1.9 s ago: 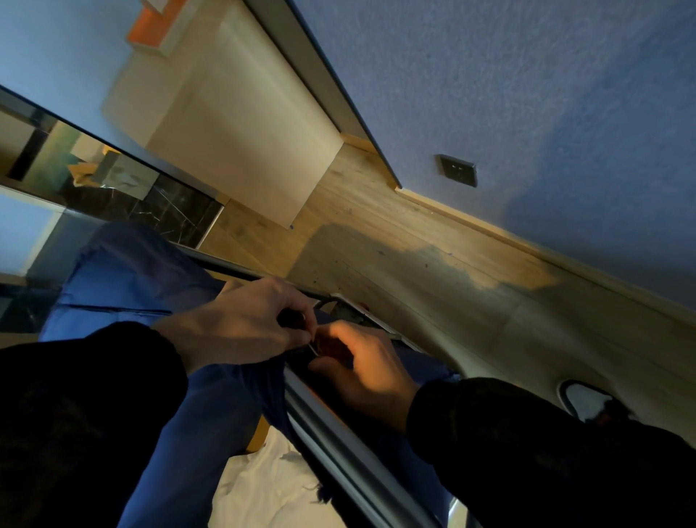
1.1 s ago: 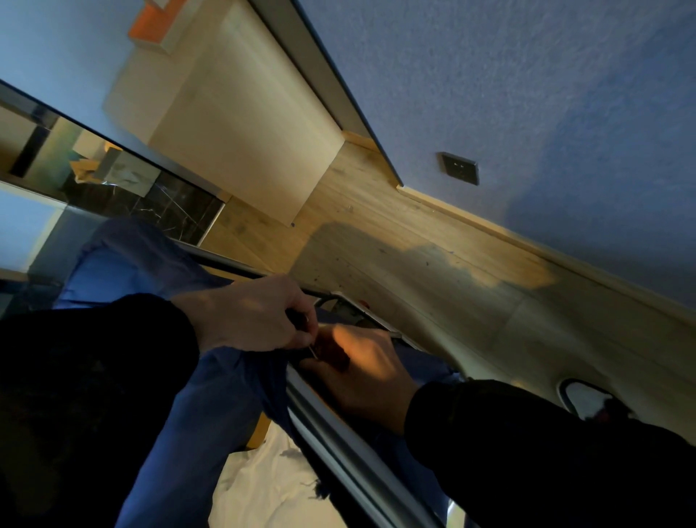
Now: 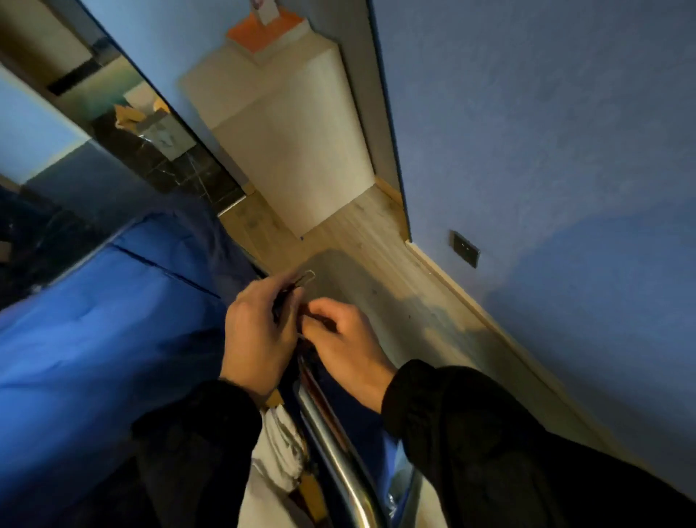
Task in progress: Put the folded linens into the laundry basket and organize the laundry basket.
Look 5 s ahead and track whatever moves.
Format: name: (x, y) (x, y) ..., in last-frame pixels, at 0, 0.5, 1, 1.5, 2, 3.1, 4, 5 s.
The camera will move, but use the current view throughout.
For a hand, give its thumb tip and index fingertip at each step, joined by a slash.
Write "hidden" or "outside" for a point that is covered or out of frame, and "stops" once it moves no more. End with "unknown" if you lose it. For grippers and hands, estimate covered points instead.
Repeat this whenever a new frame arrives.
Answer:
blue fabric laundry cart liner: (163, 348) outside outside outside outside outside (190, 509) outside
left hand: (299, 288)/(301, 269) (123, 369)/(112, 373) outside/(119, 475) outside outside outside outside outside
right hand: (302, 318)/(295, 325) (182, 423)/(185, 348) (186, 381)/(189, 396) (258, 522)/(253, 516) outside outside outside outside

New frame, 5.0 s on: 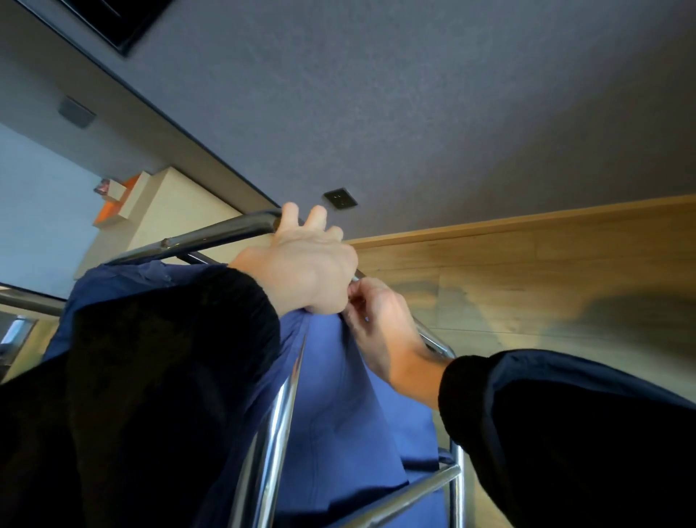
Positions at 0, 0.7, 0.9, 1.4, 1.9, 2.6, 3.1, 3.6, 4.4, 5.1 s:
blue fabric laundry cart liner: (304, 392) (303, 397) (302, 392) (298, 385) (297, 385) (296, 381) (297, 378) (299, 382) (299, 386) (299, 389)
left hand: (338, 275)/(330, 280) (351, 288)/(334, 273) (347, 284)/(333, 269) (350, 280)/(333, 265) (348, 278)/(332, 267) (341, 277)/(324, 270) (333, 269)/(319, 271) (338, 281)/(319, 273) (328, 261)/(334, 280) unknown
right hand: (342, 299)/(342, 303) (346, 303)/(327, 290) (338, 295)/(329, 286) (340, 302)/(324, 286) (317, 295)/(312, 290) (315, 299)/(312, 268) (299, 287)/(299, 276) (301, 298)/(301, 284) (335, 297)/(329, 307) unknown

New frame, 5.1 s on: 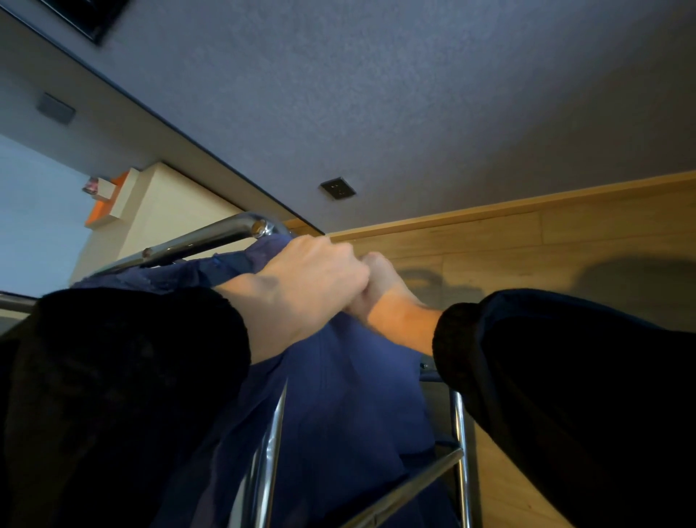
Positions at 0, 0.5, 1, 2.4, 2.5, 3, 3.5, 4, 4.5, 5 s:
blue fabric laundry cart liner: (308, 395) (309, 397) (169, 402) outside outside outside outside outside stops

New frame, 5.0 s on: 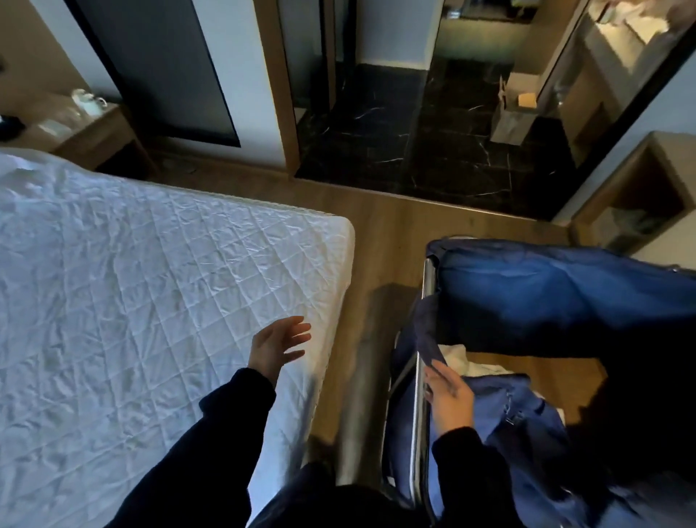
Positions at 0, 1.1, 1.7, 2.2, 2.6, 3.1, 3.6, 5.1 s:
left hand: (291, 323)/(305, 322) (409, 198)/(422, 202) (486, 147)/(488, 157) (533, 154)/(534, 160) (576, 155)/(577, 160) (628, 165)/(624, 166) (645, 190)/(639, 186) outside
right hand: (421, 370)/(424, 365) (470, 286)/(473, 282) (506, 242)/(511, 243) (502, 227)/(511, 228) (535, 227)/(543, 230) (545, 189)/(552, 195) (554, 191)/(565, 189) (673, 333)/(691, 342)

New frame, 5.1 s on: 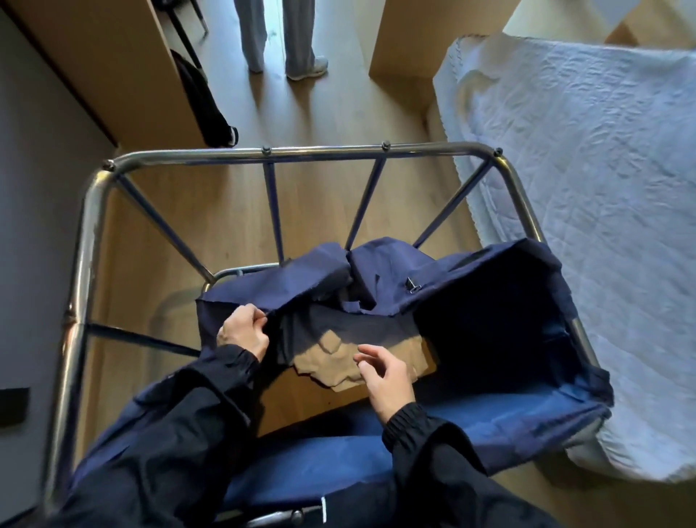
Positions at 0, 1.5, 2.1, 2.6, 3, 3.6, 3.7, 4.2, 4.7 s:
blue fabric laundry cart liner: (370, 348) (338, 351) (345, 350) (340, 353) (371, 354) (392, 363) (394, 366) (389, 368) (376, 373)
left hand: (258, 322)/(261, 323) (230, 373)/(232, 381) (228, 371)/(231, 377) (227, 363)/(232, 368) (258, 379)/(259, 378) (361, 498)/(333, 478) (374, 514)/(336, 476) (342, 480)/(315, 490) (313, 467)/(298, 481)
right hand: (361, 364)/(355, 349) (323, 354)/(326, 356) (290, 372)/(280, 358) (290, 369)/(286, 373) (344, 380)/(345, 401) (359, 442)/(371, 468) (368, 444)/(376, 469) (357, 443)/(370, 473) (351, 457)/(363, 479)

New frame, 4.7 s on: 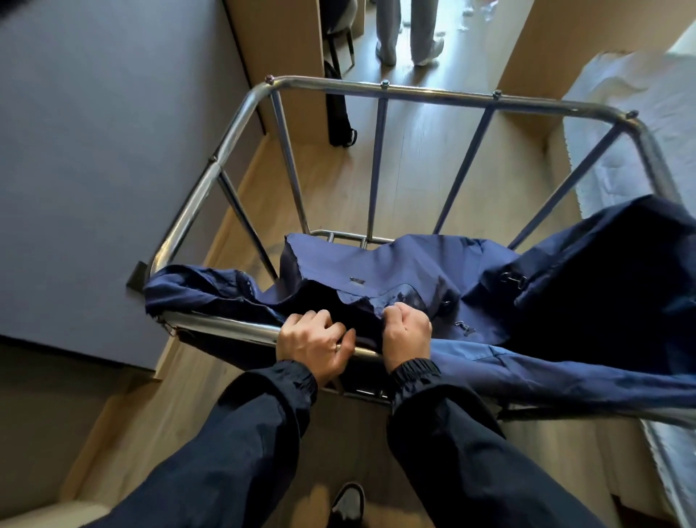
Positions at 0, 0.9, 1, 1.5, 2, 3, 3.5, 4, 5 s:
blue fabric laundry cart liner: (435, 305) (406, 357) (401, 360) (398, 360) (412, 368) (422, 383) (427, 388) (427, 401) (442, 388)
left hand: (350, 322)/(333, 338) (380, 313)/(361, 256) (391, 322)/(365, 253) (392, 314)/(352, 246) (394, 296)/(367, 300) (453, 353)/(438, 314) (465, 367)/(443, 325) (468, 371)/(445, 329) (453, 349)/(447, 333)
right hand: (389, 309)/(397, 330) (384, 264)/(378, 288) (381, 264)/(376, 289) (414, 281)/(404, 310) (448, 333)/(450, 371) (459, 365)/(458, 357) (502, 392)/(500, 395) (497, 393)/(516, 396) (477, 362)/(483, 344)

